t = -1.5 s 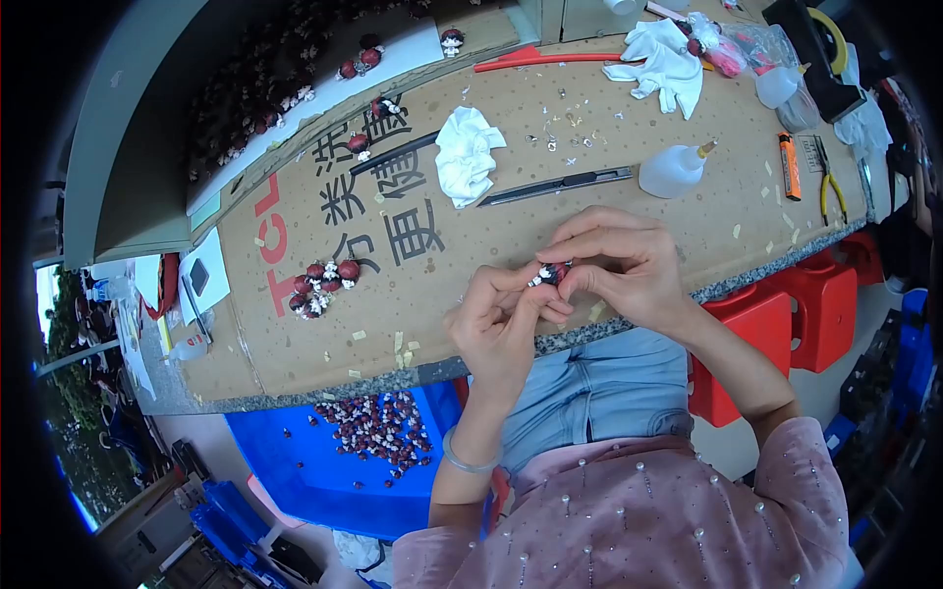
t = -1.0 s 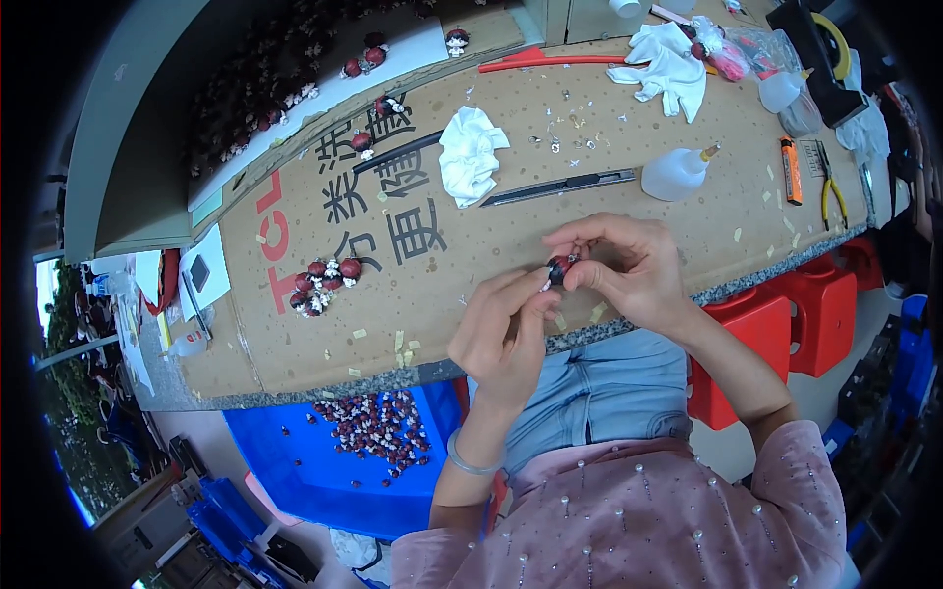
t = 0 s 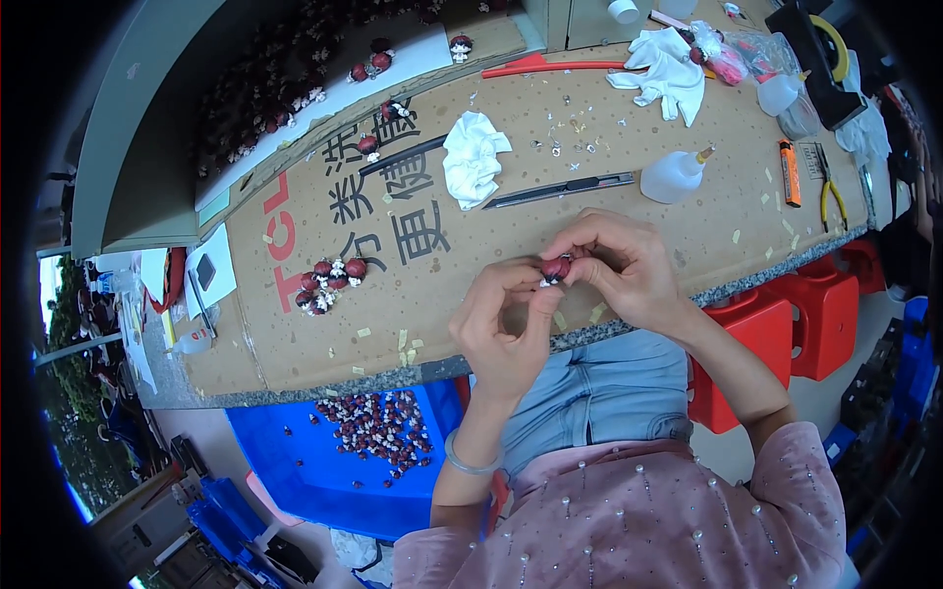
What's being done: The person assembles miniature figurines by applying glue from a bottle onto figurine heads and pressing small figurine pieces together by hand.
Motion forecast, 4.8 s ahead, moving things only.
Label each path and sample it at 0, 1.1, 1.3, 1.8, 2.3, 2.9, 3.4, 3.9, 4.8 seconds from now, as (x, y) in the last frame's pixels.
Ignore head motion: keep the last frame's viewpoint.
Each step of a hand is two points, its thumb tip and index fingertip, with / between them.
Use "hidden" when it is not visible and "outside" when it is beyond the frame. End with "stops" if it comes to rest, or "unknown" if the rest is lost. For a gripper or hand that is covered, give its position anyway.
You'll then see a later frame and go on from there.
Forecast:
white glue bottle with yellow nozzle: (672, 177) (655, 223) (642, 270) (635, 273) (635, 272) (633, 273) (634, 275) (683, 220) (667, 198)
small red-headed figurine: (556, 269) (539, 258) (543, 256) (540, 257) (539, 257) (539, 257) (542, 272) (540, 278) (533, 279)
left hand: (545, 280)/(535, 282) (543, 266)/(534, 237) stops
right hand: (565, 272)/(550, 249) (637, 242)/(656, 188) (619, 288)/(645, 238) (622, 285)/(633, 243) (626, 284)/(635, 244) (628, 283)/(634, 243) (632, 287)/(634, 249) (659, 240)/(677, 190) (670, 226)/(708, 155)

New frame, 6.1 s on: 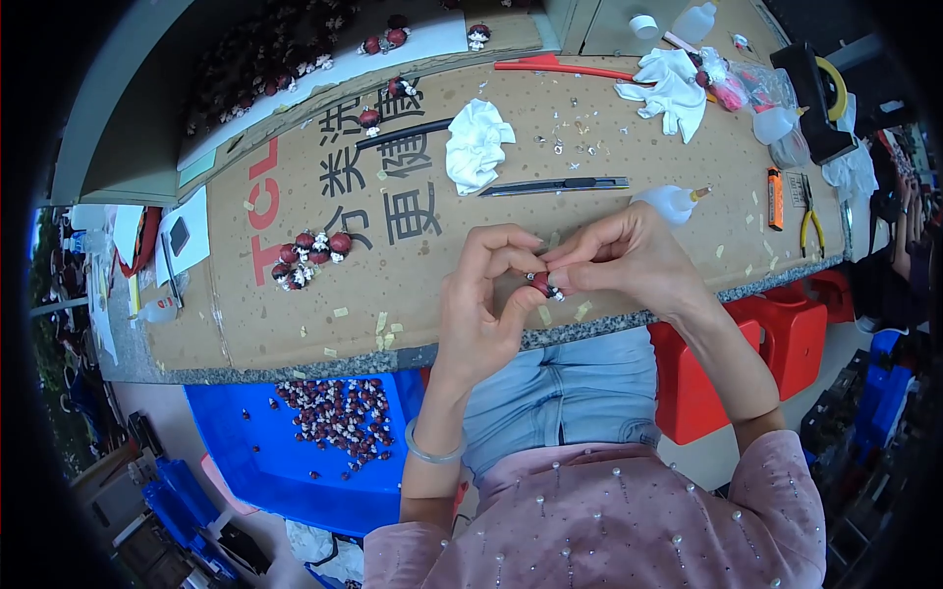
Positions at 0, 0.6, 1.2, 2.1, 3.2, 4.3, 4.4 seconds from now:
small red-headed figurine: (545, 284) (541, 283) (531, 275) (414, 258) hidden hidden hidden
left hand: (544, 285)/(526, 241) (538, 285)/(524, 241) (529, 278)/(513, 237) (416, 269)/(406, 237) (244, 414)/(249, 417) (348, 1)/outside outside
right hand: (564, 281)/(558, 271) (559, 282)/(555, 275) (550, 277)/(546, 271) (561, 259)/(548, 250) (559, 248)/(551, 240) (570, 290)/(567, 289) (580, 300)/(578, 301)

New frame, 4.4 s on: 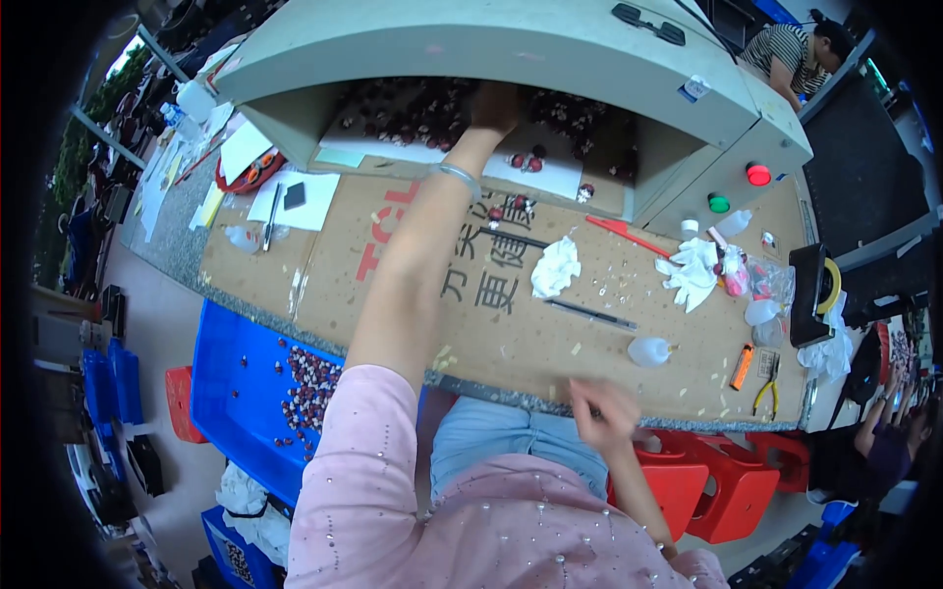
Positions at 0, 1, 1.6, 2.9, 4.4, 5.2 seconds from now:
white glue bottle with yellow nozzle: (650, 350) (620, 354) (619, 374) (612, 384) (672, 339) (672, 339)
small red-headed figurine: hidden (548, 333) (547, 319) (550, 330) (569, 363) (565, 364)
left hand: (516, 93)/(516, 72) (547, 335)/(556, 310) (544, 331)/(550, 304) (549, 337)/(554, 312) (575, 382)/(577, 339) (575, 372)/(576, 348)
right hand: (579, 390)/(578, 390) (613, 363)/(635, 328) (589, 384)/(624, 349) (590, 389)/(622, 355) (565, 378)/(576, 350) (568, 373)/(579, 360)

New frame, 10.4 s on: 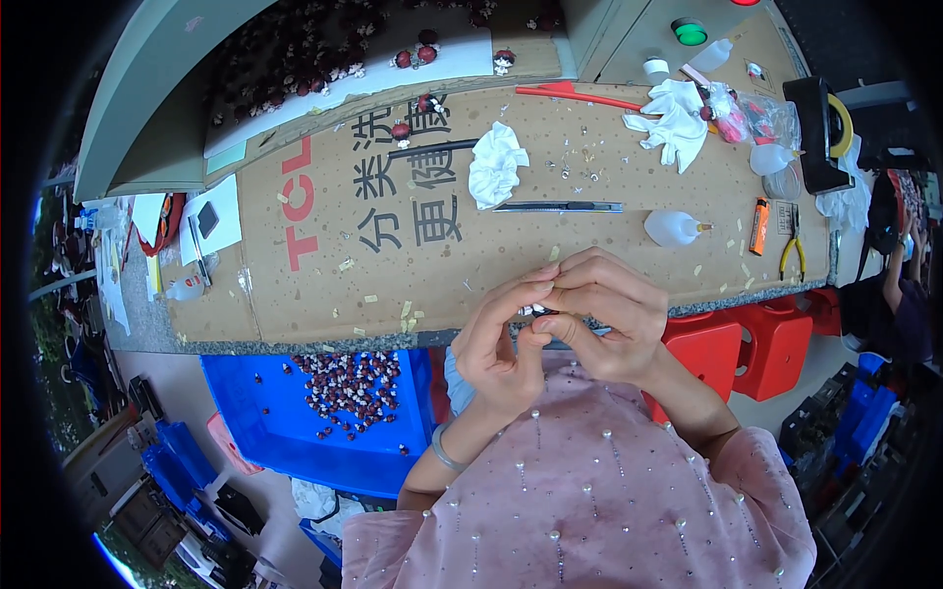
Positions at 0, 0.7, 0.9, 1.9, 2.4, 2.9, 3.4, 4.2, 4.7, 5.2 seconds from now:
small red-headed figurine: (536, 309) (538, 283) (535, 281) (529, 286) (531, 284) (514, 276) (516, 269) (518, 274) (511, 278) (494, 297)
left hand: (545, 313)/(541, 283) (527, 302)/(527, 241) (505, 294)/(525, 251) (496, 277)/(517, 280) (506, 276)/(516, 264) (531, 288)/(512, 252) (519, 280)/(510, 247) (499, 277)/(516, 250) (499, 286)/(502, 257) (490, 307)/(485, 278)

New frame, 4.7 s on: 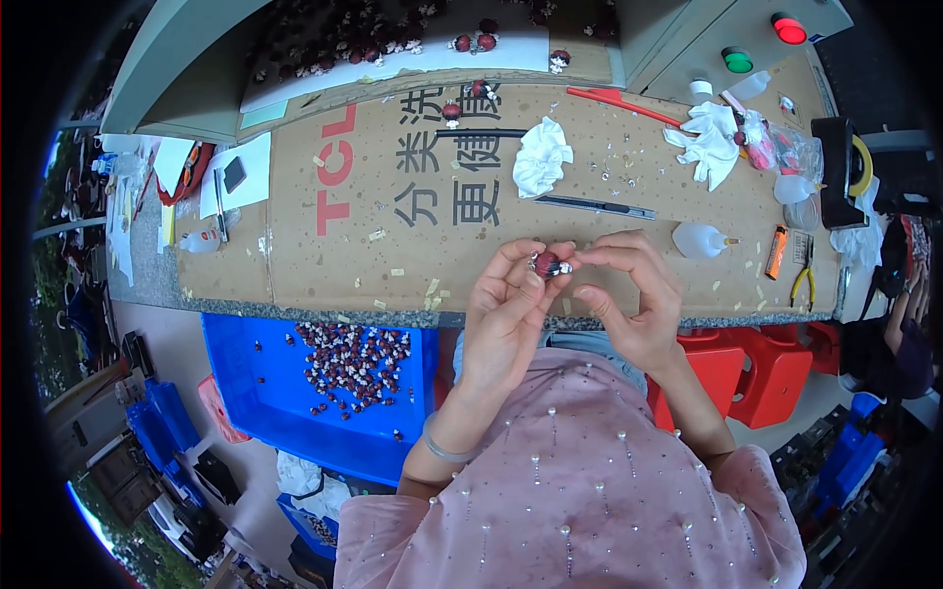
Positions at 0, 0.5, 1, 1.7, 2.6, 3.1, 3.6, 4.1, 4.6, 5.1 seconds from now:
white glue bottle with yellow nozzle: (700, 240) (700, 240) (700, 240) (700, 240) (639, 244) (647, 282) (651, 281) (641, 285) (639, 287) (676, 268)
small red-headed figurine: (550, 265) (533, 280) hidden hidden hidden hidden hidden hidden hidden hidden
left hand: (538, 271)/(542, 243) (527, 290)/(525, 261) (394, 361)/(391, 359) (387, 2)/outside (546, 235)/(541, 199) (559, 240)/(550, 202) (555, 241)/(544, 199) (559, 244)/(545, 204) (557, 242)/(548, 207) (551, 239)/(545, 215)
right hand: (580, 289)/(591, 257) (583, 303)/(591, 271) (593, 302)/(608, 276) (700, 273)/(759, 244) (625, 265)/(650, 223) (613, 294)/(653, 251) (619, 294)/(656, 251) (611, 297)/(649, 254) (608, 297)/(649, 256) (645, 283)/(679, 236)

